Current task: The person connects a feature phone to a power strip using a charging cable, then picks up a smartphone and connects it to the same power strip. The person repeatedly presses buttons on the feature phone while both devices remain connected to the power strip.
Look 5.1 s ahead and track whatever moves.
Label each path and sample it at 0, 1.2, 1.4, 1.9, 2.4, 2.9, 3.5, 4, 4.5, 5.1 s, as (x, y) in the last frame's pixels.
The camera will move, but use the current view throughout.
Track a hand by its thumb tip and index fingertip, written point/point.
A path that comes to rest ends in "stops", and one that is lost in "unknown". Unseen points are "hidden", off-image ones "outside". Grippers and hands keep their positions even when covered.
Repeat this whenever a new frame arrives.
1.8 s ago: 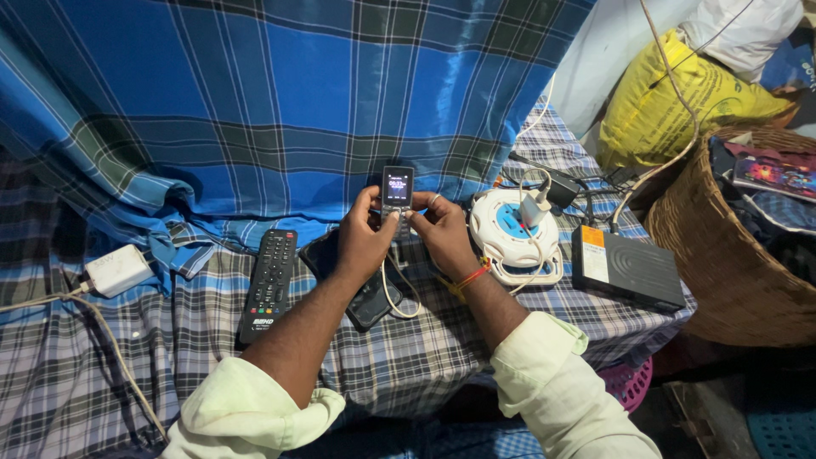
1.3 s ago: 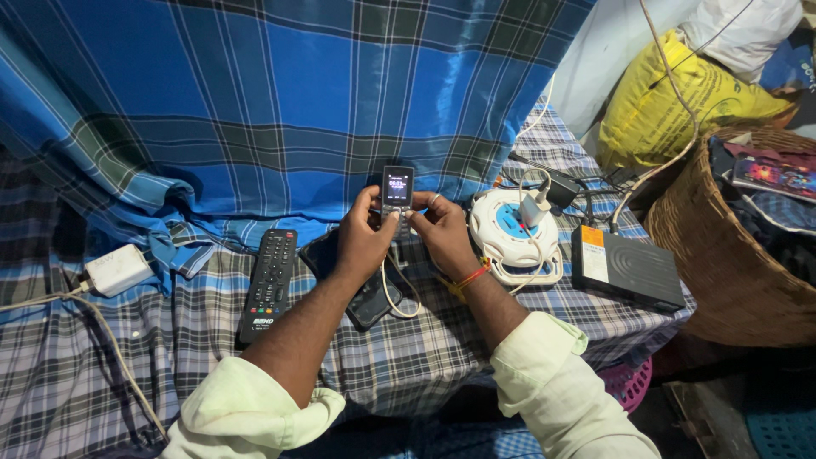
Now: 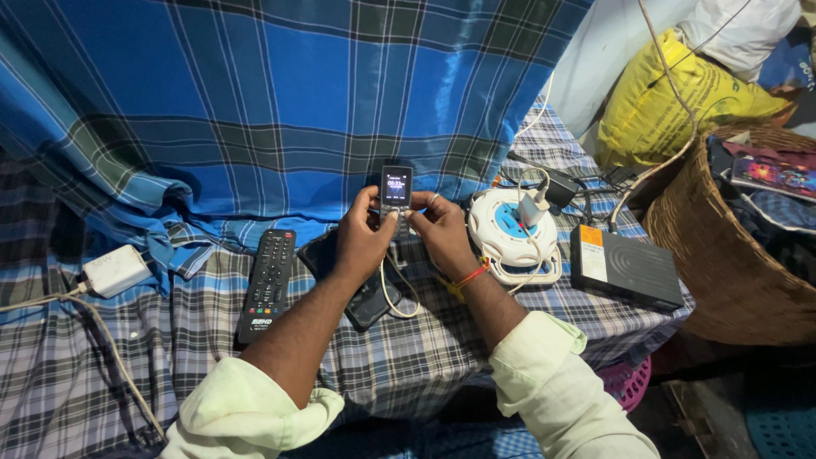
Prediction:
black feature phone: (395, 203) (395, 203) (378, 191) (368, 190) (337, 180) (316, 182) (311, 207) (301, 209) (296, 212) (260, 228)
white charging cable: (398, 312) (398, 312) (410, 293) (422, 265) (404, 262) (429, 262) stops
left hand: (395, 215)/(384, 189) (399, 217)/(381, 189) (386, 201)/(367, 184) (382, 198)/(369, 186) (353, 185)/(343, 176) (339, 191)/(295, 175) (330, 214)/(275, 187) (314, 222)/(274, 201) (309, 225)/(284, 212) (246, 228)/(215, 219)
right hand: (408, 213)/(403, 199) (405, 214)/(402, 200) (406, 214)/(402, 207) (394, 224)/(393, 232) (392, 222)/(392, 228) (490, 230)/(505, 210) (492, 251)/(502, 241) (501, 247)/(506, 243) (505, 243)/(516, 226) (497, 248)/(504, 231)

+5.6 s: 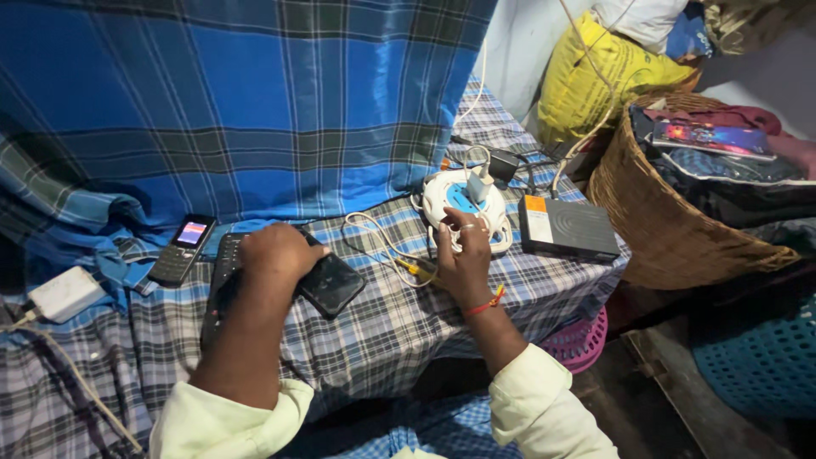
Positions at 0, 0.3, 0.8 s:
black smartphone: (325, 279) (330, 271) (343, 220)
left hand: (329, 250)/(280, 233) (345, 250)/(283, 218) (351, 209)/(301, 168)

